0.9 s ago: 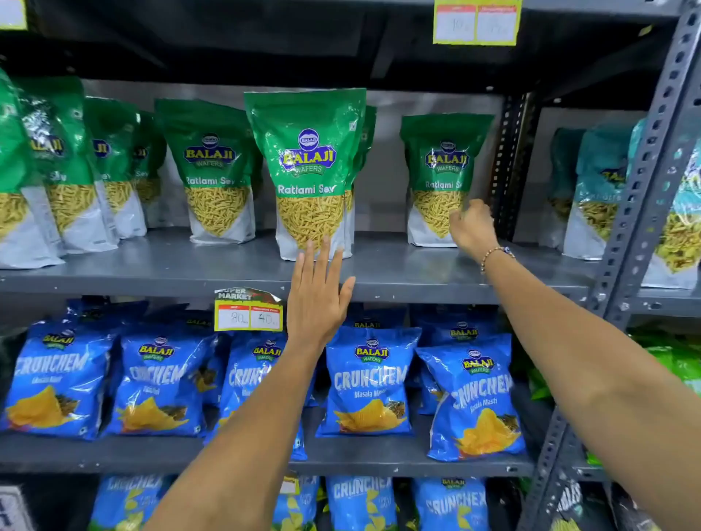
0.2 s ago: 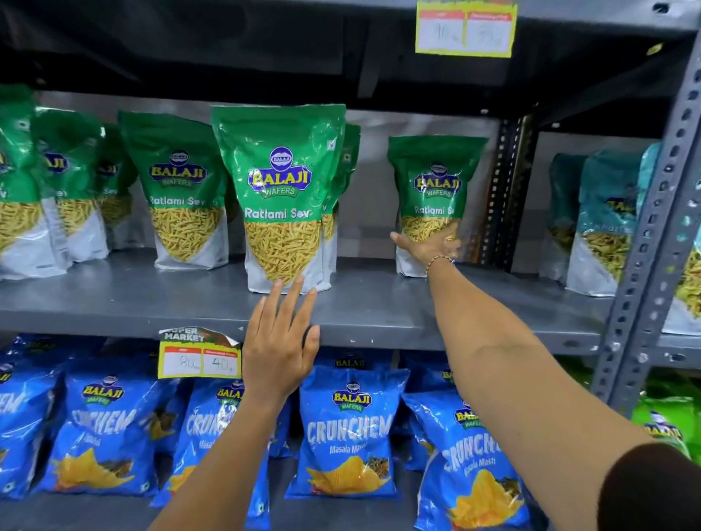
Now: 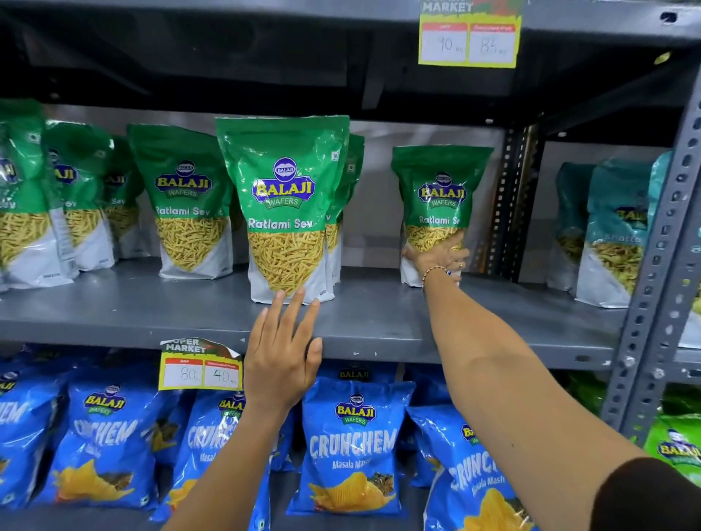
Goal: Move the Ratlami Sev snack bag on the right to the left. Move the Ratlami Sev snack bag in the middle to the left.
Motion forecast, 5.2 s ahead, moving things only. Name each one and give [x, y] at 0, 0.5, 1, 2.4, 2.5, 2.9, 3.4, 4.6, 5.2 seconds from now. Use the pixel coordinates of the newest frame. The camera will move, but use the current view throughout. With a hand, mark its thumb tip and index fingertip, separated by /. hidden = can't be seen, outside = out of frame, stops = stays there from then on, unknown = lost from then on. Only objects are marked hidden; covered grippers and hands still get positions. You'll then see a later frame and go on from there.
green Ratlami Sev snack bag: [438, 214] [441, 216] [457, 219] [468, 227] stops
green Ratlami Sev snack bag: [286, 209] [286, 209] [286, 209] [286, 209] [286, 209] [284, 208] [287, 206] [254, 214] [278, 210]
left hand: [313, 328]/[309, 296] [313, 328]/[308, 299] [315, 331]/[310, 303] [185, 329]/[184, 302] [154, 328]/[156, 303] [134, 327]/[147, 302] [141, 327]/[142, 294] [112, 330]/[126, 301] [7, 325]/[16, 301]
right hand: [402, 247]/[463, 236] [406, 257]/[467, 239] [410, 270]/[484, 245] [312, 234]/[365, 209] [282, 253]/[339, 225] [236, 264]/[322, 252] [249, 271]/[325, 244] [210, 288]/[297, 257] [121, 271]/[145, 229]

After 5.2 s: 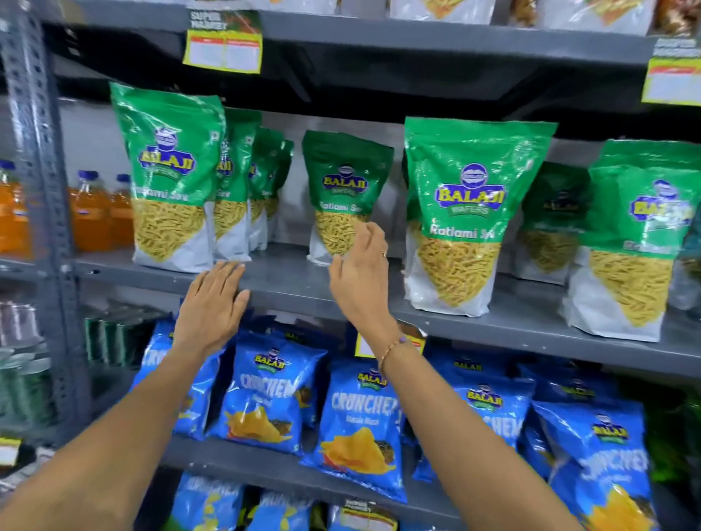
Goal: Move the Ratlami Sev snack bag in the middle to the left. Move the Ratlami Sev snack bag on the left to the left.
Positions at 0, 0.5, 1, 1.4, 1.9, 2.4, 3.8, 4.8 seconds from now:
green Ratlami Sev snack bag: [344, 198] [341, 198] [344, 199] [345, 198] [339, 198] [332, 198] [324, 198] [323, 198]
left hand: [247, 291]/[238, 272] [234, 283]/[234, 264] [234, 283]/[235, 259] [234, 283]/[236, 261] [234, 285]/[237, 263] [233, 286]/[237, 269] stops
right hand: [341, 257]/[359, 224] [315, 242]/[357, 215] [310, 243]/[350, 205] [314, 245]/[350, 205] [302, 248]/[355, 212] [292, 254]/[348, 216] [297, 254]/[379, 241] [291, 271]/[331, 256]

